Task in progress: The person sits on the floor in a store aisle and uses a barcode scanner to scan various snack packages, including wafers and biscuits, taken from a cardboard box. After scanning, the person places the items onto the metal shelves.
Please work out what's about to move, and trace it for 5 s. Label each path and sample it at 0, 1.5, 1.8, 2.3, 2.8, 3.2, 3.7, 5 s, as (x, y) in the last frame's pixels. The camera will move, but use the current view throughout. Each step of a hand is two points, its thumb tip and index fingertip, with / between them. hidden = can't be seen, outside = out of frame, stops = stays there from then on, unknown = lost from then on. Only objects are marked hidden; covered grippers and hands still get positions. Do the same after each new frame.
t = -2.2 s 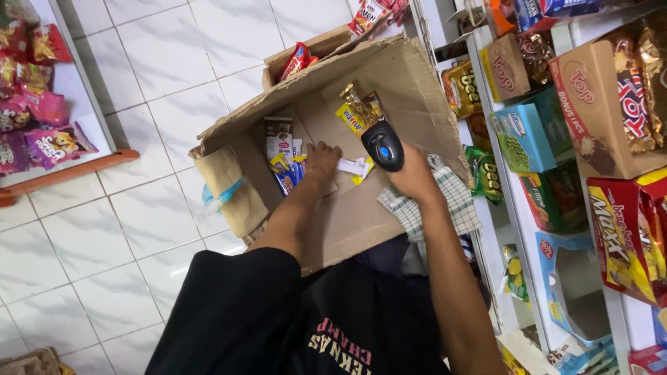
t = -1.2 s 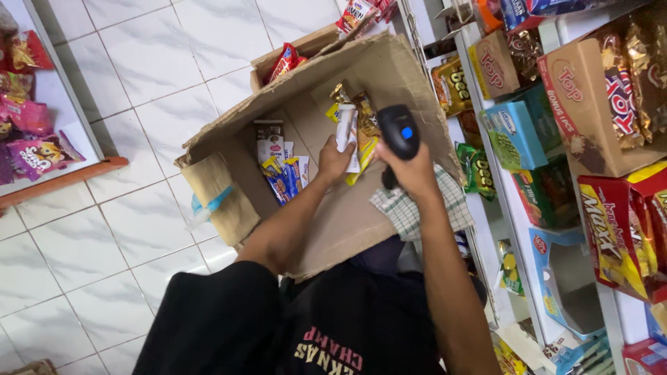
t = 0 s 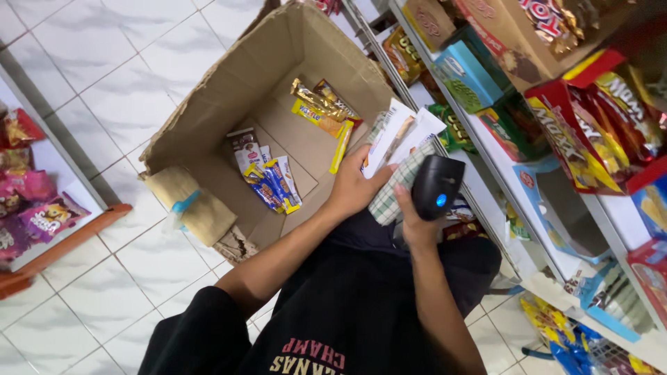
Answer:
black barcode scanner: (437, 187) (475, 199) (449, 197) (434, 202) (446, 208) (444, 195) (443, 197) (441, 182)
white wafer packets: (400, 139) (420, 172) (412, 165) (402, 154) (391, 160) (390, 164) (391, 164) (382, 170)
left hand: (394, 167)/(388, 155) (417, 195)/(416, 186) (412, 192)/(408, 183) (396, 168)/(405, 140) (401, 177)/(392, 146) (397, 181)/(391, 154) (396, 183)/(394, 154) (390, 176)/(388, 162)
right hand: (398, 188)/(424, 171) (435, 194)/(460, 180) (417, 196)/(438, 182) (400, 202)/(423, 182) (407, 202)/(428, 187) (408, 189)/(425, 183) (406, 192)/(424, 183) (416, 187)/(432, 178)

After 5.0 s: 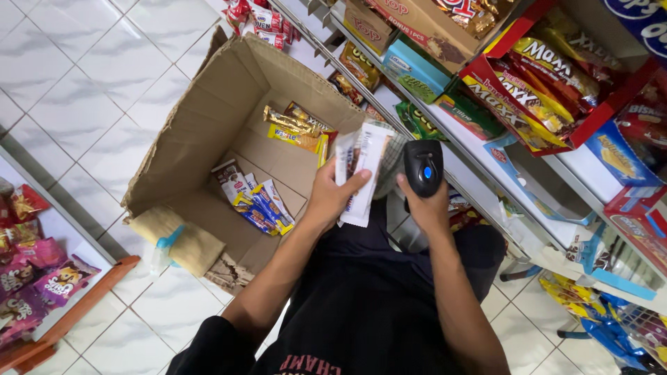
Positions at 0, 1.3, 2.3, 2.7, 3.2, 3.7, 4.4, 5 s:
black barcode scanner: (423, 169) (454, 221) (467, 236) (462, 237) (475, 202) (480, 208) (458, 226) (461, 199)
white wafer packets: (361, 170) (411, 195) (418, 195) (420, 194) (425, 217) (418, 199) (416, 200) (427, 202)
left hand: (368, 173)/(365, 161) (415, 211)/(416, 189) (421, 208)/(419, 193) (420, 207)/(424, 186) (435, 228)/(441, 207) (425, 210)/(427, 187) (424, 211)/(426, 188) (426, 220)/(436, 178)
right hand: (400, 179)/(414, 167) (440, 246)/(449, 223) (453, 260)/(461, 239) (449, 262)/(457, 244) (447, 212)/(462, 196) (458, 223)/(481, 206) (442, 244)/(457, 218) (429, 206)/(449, 193)

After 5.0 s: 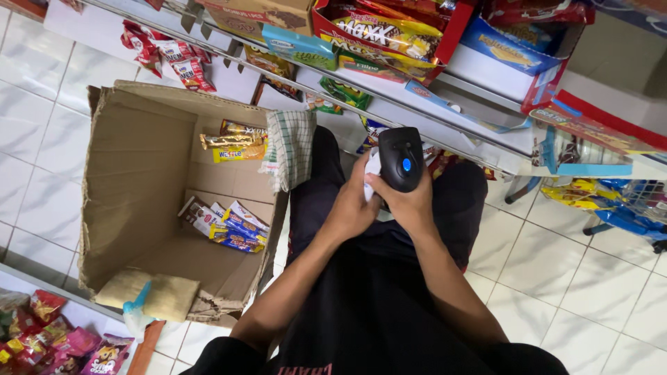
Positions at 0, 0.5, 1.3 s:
black barcode scanner: (401, 159) (426, 147) (418, 155)
white wafer packets: (372, 175) (375, 192) (345, 163)
left hand: (380, 192)/(369, 148) (380, 195)/(378, 172) (349, 159)/(348, 149)
right hand: (372, 180)/(388, 158) (398, 168)/(414, 138) (393, 171)/(399, 154)

